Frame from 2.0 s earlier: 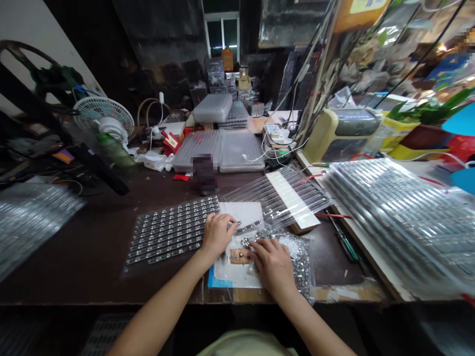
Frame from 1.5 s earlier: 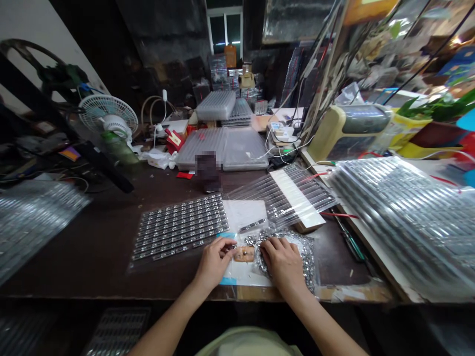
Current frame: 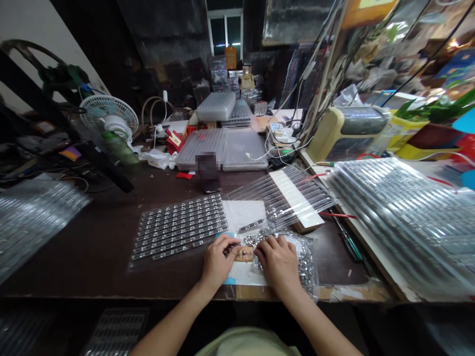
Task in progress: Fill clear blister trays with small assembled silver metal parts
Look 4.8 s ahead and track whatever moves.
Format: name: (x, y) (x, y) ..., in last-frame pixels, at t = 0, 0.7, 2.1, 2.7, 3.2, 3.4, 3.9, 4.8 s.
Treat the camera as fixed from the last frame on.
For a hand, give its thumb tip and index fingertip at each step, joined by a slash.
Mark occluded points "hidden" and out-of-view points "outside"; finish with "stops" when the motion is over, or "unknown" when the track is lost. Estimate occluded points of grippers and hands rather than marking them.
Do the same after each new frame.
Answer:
small silver metal bar: (232, 248) (247, 254) hidden hidden hidden hidden hidden hidden
small silver metal bar: (243, 228) (243, 228) (222, 234) (220, 251) (237, 252) (238, 252) (239, 252) (233, 241)
left hand: (238, 245)/(241, 243) (252, 253)/(256, 252) (225, 228)/(227, 226) (226, 250)/(229, 246) (240, 251)/(244, 247) (244, 253)/(246, 249) (243, 250)/(246, 248) (239, 240)/(242, 239)
right hand: (258, 246)/(260, 250) (262, 245)/(258, 242) (243, 248)/(248, 253) (245, 250)/(245, 246) (264, 245)/(265, 249) (265, 244)/(263, 247) (253, 248)/(254, 250) (265, 249)/(266, 252)

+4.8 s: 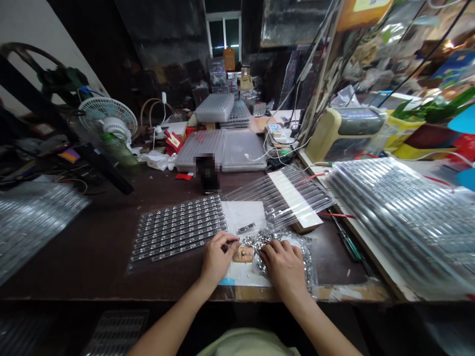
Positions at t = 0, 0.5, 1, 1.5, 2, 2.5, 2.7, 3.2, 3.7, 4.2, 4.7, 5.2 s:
small silver metal bar: (232, 242) (246, 254) (229, 242) (214, 237) hidden hidden hidden hidden hidden hidden hidden hidden
small silver metal bar: (242, 230) (242, 230) (242, 230) (242, 230) (225, 234) (236, 253) (238, 253) (231, 247) (230, 247) (245, 253) (245, 254) (214, 240)
left hand: (237, 241)/(240, 240) (251, 254)/(255, 252) (236, 242)/(239, 239) (219, 234)/(221, 234) (228, 234)/(234, 228) (240, 253)/(244, 249) (243, 254)/(246, 250) (235, 245)/(239, 245) (235, 244)/(238, 243) (252, 253)/(255, 250) (251, 255)/(255, 253) (220, 237)/(221, 235)
right hand: (263, 250)/(265, 253) (266, 247)/(260, 240) (254, 250)/(252, 251) (241, 253)/(239, 253) (261, 251)/(262, 251) (266, 248)/(262, 248) (265, 246)/(260, 248) (246, 251)/(245, 252) (254, 250)/(257, 251) (258, 251)/(260, 253) (262, 249)/(261, 253) (259, 248)/(256, 248)

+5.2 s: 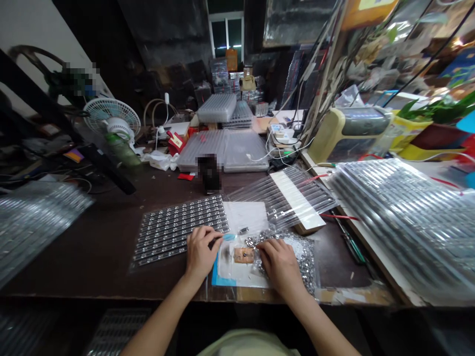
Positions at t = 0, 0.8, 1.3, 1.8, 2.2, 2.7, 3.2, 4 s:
small silver metal bar: (243, 230) (243, 228) (221, 248) (233, 247) (239, 254) (239, 254) (232, 248) (247, 255)
left hand: (221, 237)/(223, 236) (242, 226)/(242, 229) (226, 248)/(228, 244) (237, 248)/(241, 245) (244, 254)/(248, 251) (243, 253)/(248, 251) (237, 245)/(240, 244) (253, 255)/(257, 253)
right hand: (261, 249)/(257, 249) (259, 250)/(253, 248) (243, 253)/(240, 253) (262, 251)/(264, 252) (267, 246)/(262, 244) (258, 249)/(256, 250) (249, 252)/(250, 249) (264, 247)/(259, 245)

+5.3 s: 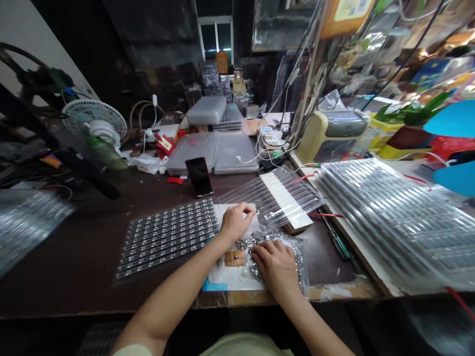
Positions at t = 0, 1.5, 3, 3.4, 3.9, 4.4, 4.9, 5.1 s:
small silver metal bar: (253, 213) (231, 257) (237, 256) (238, 258) (210, 242) hidden hidden hidden
small silver metal bar: hidden hidden hidden hidden hidden (260, 217) (218, 240) (213, 250)
left hand: (254, 213)/(254, 213) (235, 256)/(239, 254) (242, 256)/(246, 253) (244, 258)/(247, 255) (217, 239)/(218, 237) (260, 219)/(260, 217) (221, 234)/(226, 230) (218, 252)/(219, 246)
right hand: (254, 251)/(253, 249) (256, 249)/(250, 248) (251, 251)/(253, 254) (254, 253)/(255, 255) (257, 252)/(255, 255) (245, 256)/(243, 257) (234, 255)/(233, 257) (238, 254)/(234, 251)

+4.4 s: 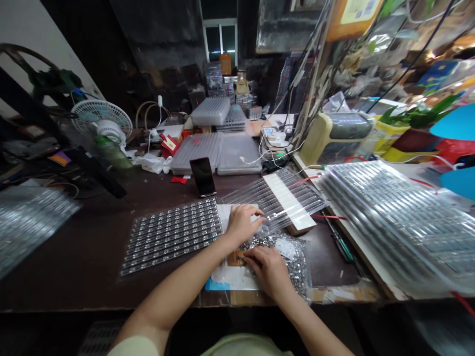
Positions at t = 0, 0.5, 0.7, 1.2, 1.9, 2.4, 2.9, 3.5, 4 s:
small silver metal bar: (262, 218) (220, 239) (215, 250) (226, 253) (233, 257) (225, 251) (225, 251) (239, 256) (240, 257)
left hand: (263, 220)/(262, 217) (224, 234)/(228, 230) (220, 251)/(221, 246) (229, 252)/(233, 250) (236, 257)/(240, 254) (229, 249)/(232, 247) (230, 250)/(233, 248) (245, 256)/(249, 253) (245, 258)/(250, 256)
right hand: (247, 256)/(245, 257) (236, 255)/(234, 257) (240, 254)/(236, 251) (258, 250)/(259, 251) (261, 247)/(257, 247) (237, 256)/(238, 258) (255, 254)/(255, 245) (259, 246)/(258, 248) (259, 247)/(257, 248)

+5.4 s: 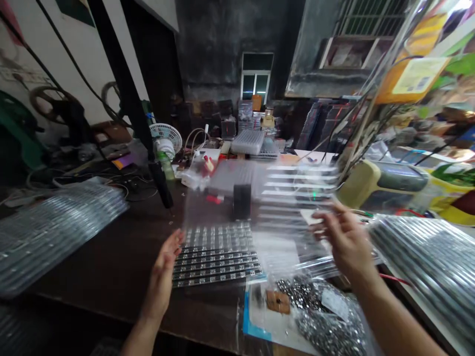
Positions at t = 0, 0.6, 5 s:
empty clear blister tray: (256, 220) (212, 256) hidden
left hand: (168, 248)/(181, 232) (166, 252)/(168, 243) (293, 249)/(293, 251)
right hand: (322, 215)/(321, 204) (255, 241)/(254, 237) unknown

